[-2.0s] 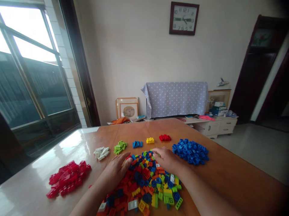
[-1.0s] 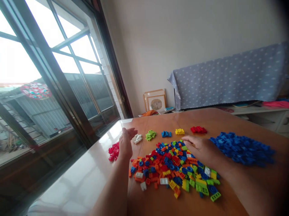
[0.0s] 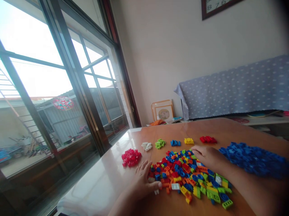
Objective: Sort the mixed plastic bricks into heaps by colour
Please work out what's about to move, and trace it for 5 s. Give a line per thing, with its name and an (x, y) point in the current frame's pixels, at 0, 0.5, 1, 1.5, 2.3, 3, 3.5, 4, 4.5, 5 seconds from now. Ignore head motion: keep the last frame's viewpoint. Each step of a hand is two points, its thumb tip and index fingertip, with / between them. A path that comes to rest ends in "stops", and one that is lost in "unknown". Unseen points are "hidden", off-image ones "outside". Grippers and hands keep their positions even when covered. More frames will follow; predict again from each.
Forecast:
small blue brick: hidden hidden hidden hidden hidden hidden hidden (185, 150) (196, 146) (255, 138)
left hand: (161, 186)/(152, 163) (171, 172)/(164, 159) (176, 163)/(170, 154) (184, 156)/(178, 149) (209, 184)/(201, 162) (172, 155)/(174, 152) (162, 161)/(163, 159) (181, 152)/(177, 152) (184, 151)/(180, 150) (169, 146)/(167, 147)
right hand: (194, 152)/(192, 154) (195, 151)/(193, 153) (195, 149)/(193, 152) (196, 149)/(194, 151) (197, 150)/(193, 151) (197, 150)/(194, 151) (194, 152)/(193, 154) (189, 156)/(183, 148) (197, 149)/(193, 145) (250, 137)/(253, 136)

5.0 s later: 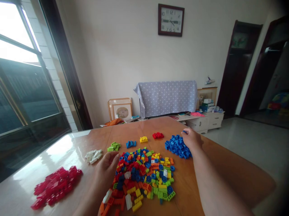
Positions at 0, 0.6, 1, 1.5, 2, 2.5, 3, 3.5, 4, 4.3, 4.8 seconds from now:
small red brick: hidden hidden hidden hidden hidden hidden (131, 166) (132, 163) (115, 168) (104, 171) (88, 176)
left hand: (123, 154)/(120, 155) (119, 155)/(118, 156) (123, 160)/(123, 158) (126, 169)/(129, 167) (121, 163)/(126, 162) (119, 165)/(123, 162) (128, 166)/(131, 164) (135, 168)/(136, 163) (97, 172)/(99, 166) (106, 166)/(107, 161) (112, 160)/(107, 165)
right hand: (183, 132)/(184, 131) (183, 134)/(183, 132) (177, 133)/(176, 132) (157, 141)/(155, 142) (151, 148)/(152, 152) (143, 162)/(138, 157) (138, 167)/(136, 167) (134, 168)/(130, 166) (139, 164)/(137, 159) (141, 161)/(139, 157) (143, 161)/(142, 158)

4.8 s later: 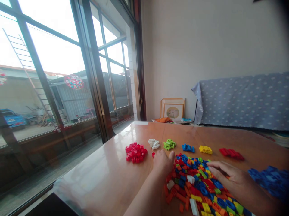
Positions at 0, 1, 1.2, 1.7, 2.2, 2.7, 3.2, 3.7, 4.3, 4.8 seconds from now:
small lime green brick: hidden hidden hidden hidden hidden hidden hidden hidden (186, 158) (167, 143)
left hand: (173, 152)/(166, 155) (166, 150)/(162, 153) (170, 153)/(167, 155) (190, 166)/(183, 164) (195, 176)/(191, 165) (183, 167)/(188, 168) (182, 165)/(187, 163) (177, 156)/(179, 153) (161, 147)/(160, 146) (161, 147)/(160, 147)
right hand: (211, 172)/(208, 167) (214, 167)/(209, 165) (220, 164)/(215, 162) (221, 167)/(215, 166) (220, 169)/(219, 173) (210, 172)/(209, 175) (205, 172)/(206, 173) (203, 172)/(203, 173) (189, 159)/(188, 161) (169, 146)/(169, 146)

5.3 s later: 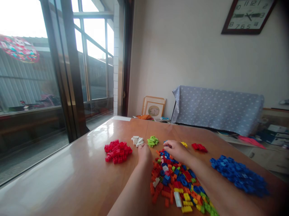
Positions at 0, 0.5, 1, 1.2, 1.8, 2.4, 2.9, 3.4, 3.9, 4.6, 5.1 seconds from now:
orange brick: hidden hidden hidden hidden hidden hidden hidden hidden (178, 153) (177, 155) (147, 150)
right hand: (166, 148)/(164, 147) (196, 155)/(193, 155) (191, 157)/(189, 158) (192, 157)/(189, 158) (190, 156)/(187, 156) (176, 164)/(171, 159) (183, 160)/(177, 155) (179, 161)/(175, 158) (183, 158)/(179, 151) (183, 163)/(178, 159) (191, 158)/(186, 155)

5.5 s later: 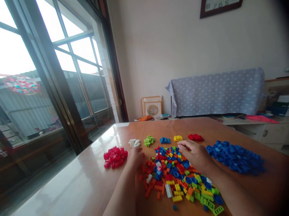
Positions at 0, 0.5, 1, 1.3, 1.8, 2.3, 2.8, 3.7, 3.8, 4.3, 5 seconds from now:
left hand: (142, 153)/(142, 150) (156, 152)/(157, 157) (166, 148)/(167, 156) (168, 146)/(168, 153) (162, 139)/(163, 143) (171, 142)/(170, 150) (150, 161)/(153, 163) (141, 155)/(140, 154) (141, 153)/(141, 154) (141, 157)/(142, 153) (142, 156)/(139, 153)
right hand: (181, 147)/(178, 146) (183, 145)/(180, 145) (183, 144)/(180, 145) (187, 141)/(184, 145) (189, 140)/(187, 145) (188, 142)/(185, 146) (186, 143)/(184, 147) stops

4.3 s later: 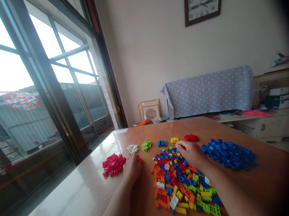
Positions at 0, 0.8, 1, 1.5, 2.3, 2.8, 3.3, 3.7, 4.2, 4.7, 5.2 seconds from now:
left hand: (139, 162)/(140, 158) (140, 161)/(137, 158) (140, 160)/(139, 157) (150, 165)/(154, 163) (161, 175)/(165, 171) (162, 165)/(164, 172) (161, 171)/(165, 173) (162, 175)/(165, 173) (165, 178)/(166, 170) (161, 163)/(164, 169) (158, 155)/(158, 164)
right hand: (178, 146)/(177, 149) (178, 146)/(177, 149) (179, 146)/(178, 150) (181, 144)/(180, 147) (178, 150)/(179, 155) (177, 151)/(178, 156) (180, 145)/(179, 148) (185, 140)/(185, 143) (189, 136)/(188, 138) (181, 141)/(181, 144) (164, 165)/(162, 161)

